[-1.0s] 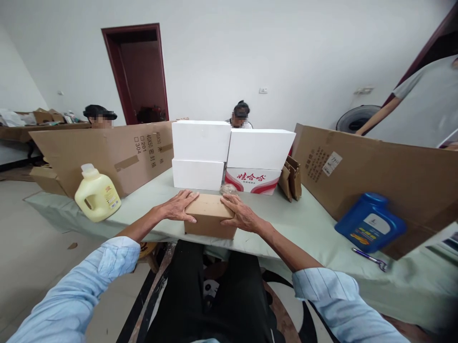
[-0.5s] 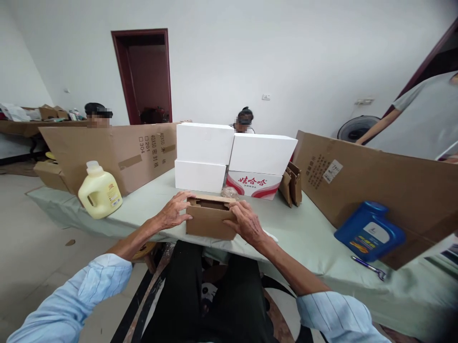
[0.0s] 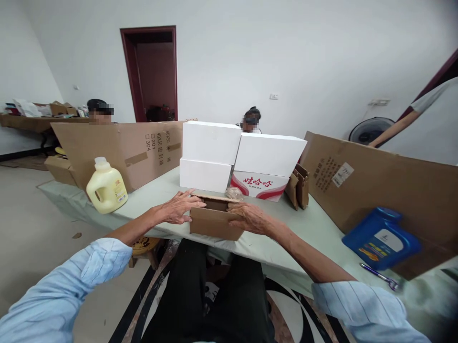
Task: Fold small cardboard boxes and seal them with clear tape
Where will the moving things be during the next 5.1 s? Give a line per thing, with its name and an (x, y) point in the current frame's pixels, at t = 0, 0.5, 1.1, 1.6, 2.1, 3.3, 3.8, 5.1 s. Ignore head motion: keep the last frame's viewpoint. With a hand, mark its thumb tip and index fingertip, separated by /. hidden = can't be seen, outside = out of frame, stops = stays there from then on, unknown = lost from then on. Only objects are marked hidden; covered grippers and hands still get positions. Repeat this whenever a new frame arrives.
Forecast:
small brown cardboard box: (215, 216) (216, 213) (220, 209) (220, 211) (219, 211) hidden (321, 186) (304, 184)
left hand: (189, 218)/(204, 208) (189, 215)/(198, 206) (198, 209)/(187, 175) (202, 203)/(183, 175) (200, 197)/(183, 175) (208, 229)/(207, 229) stops
right hand: (231, 222)/(231, 221) (234, 220)/(230, 207) (239, 214)/(249, 199) (243, 215)/(242, 218) (240, 234)/(243, 239) unknown

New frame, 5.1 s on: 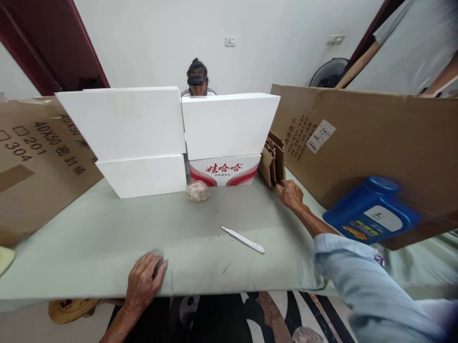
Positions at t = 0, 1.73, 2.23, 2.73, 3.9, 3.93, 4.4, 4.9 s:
small brown cardboard box with torn flap: hidden hidden hidden hidden (82, 164) (82, 164) (95, 161) (92, 169)

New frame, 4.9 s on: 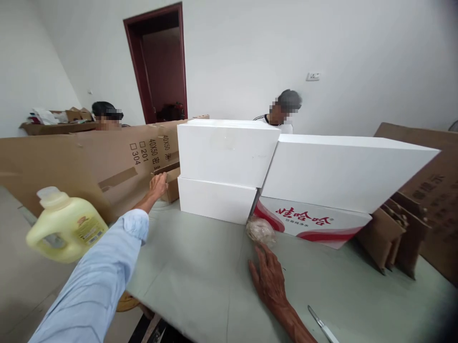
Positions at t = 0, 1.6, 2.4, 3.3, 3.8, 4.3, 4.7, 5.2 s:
small brown cardboard box with torn flap: (170, 184) outside outside outside outside outside outside outside
left hand: (166, 185)/(167, 179) outside outside outside outside outside outside/(192, 300) outside/(181, 310)
right hand: (252, 259)/(253, 245) outside/(253, 334) outside outside outside outside outside outside

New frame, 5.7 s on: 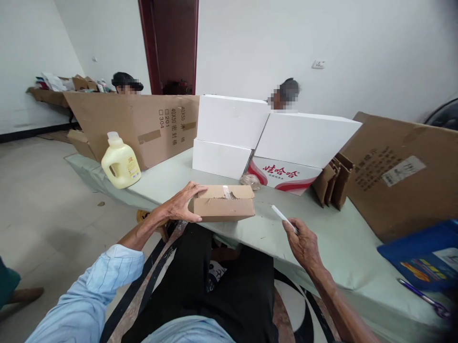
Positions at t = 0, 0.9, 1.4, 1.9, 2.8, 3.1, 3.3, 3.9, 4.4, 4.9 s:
small brown cardboard box with torn flap: (223, 203) (221, 204) (221, 204) (222, 205) (219, 203) (220, 205) (220, 206) (219, 212) (220, 215) (223, 217)
white utility knife: (284, 219) (236, 201) (233, 197) (255, 211) (294, 235) stops
left hand: (199, 220)/(208, 190) (197, 223)/(207, 193) (198, 224)/(208, 193) (197, 224)/(206, 190) (199, 219)/(202, 185) (201, 205)/(205, 181) (205, 194)/(208, 182) (208, 196)/(215, 196) (215, 201)/(217, 203) (223, 207)/(224, 210)
right hand: (283, 221)/(282, 225) (251, 204)/(251, 205) (245, 196)/(252, 200) unknown

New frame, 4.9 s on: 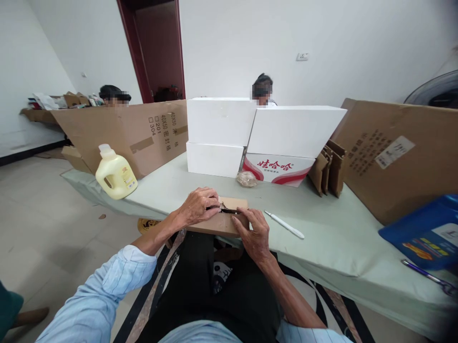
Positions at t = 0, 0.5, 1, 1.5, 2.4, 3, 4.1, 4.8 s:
left hand: (218, 207)/(219, 210) (218, 206)/(217, 211) (217, 196)/(214, 199) (217, 181)/(210, 184) (223, 212)/(221, 215) (224, 213)/(222, 218) (218, 204)/(220, 210) (221, 207)/(221, 214)

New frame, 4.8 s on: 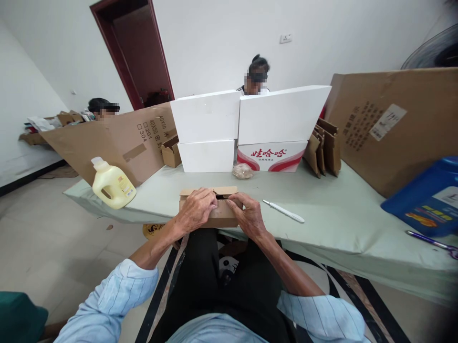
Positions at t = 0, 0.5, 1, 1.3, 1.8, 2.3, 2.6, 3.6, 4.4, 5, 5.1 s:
small brown cardboard box with torn flap: (216, 208) (216, 210) (209, 210) (216, 214) (227, 208) (227, 206) (228, 206) (222, 209) (213, 201) (209, 205) (209, 203)
left hand: (214, 203)/(215, 209) (214, 201)/(214, 207) (233, 162)/(229, 160) (243, 169)/(240, 164) (245, 176)/(243, 168) (243, 177)/(244, 168) (243, 178)/(245, 170) (245, 178)/(247, 165) (186, 194)/(197, 192) (197, 211)/(201, 197) (193, 217)/(197, 200)
right hand: (229, 200)/(227, 202) (229, 202)/(228, 203) (231, 208)/(229, 213) (233, 214)/(231, 218) (237, 210)/(233, 215) (236, 209)/(234, 215) (237, 209)/(234, 216) (232, 213)/(232, 219) (232, 192)/(232, 196) (228, 217)/(224, 217) (228, 216)/(229, 214)

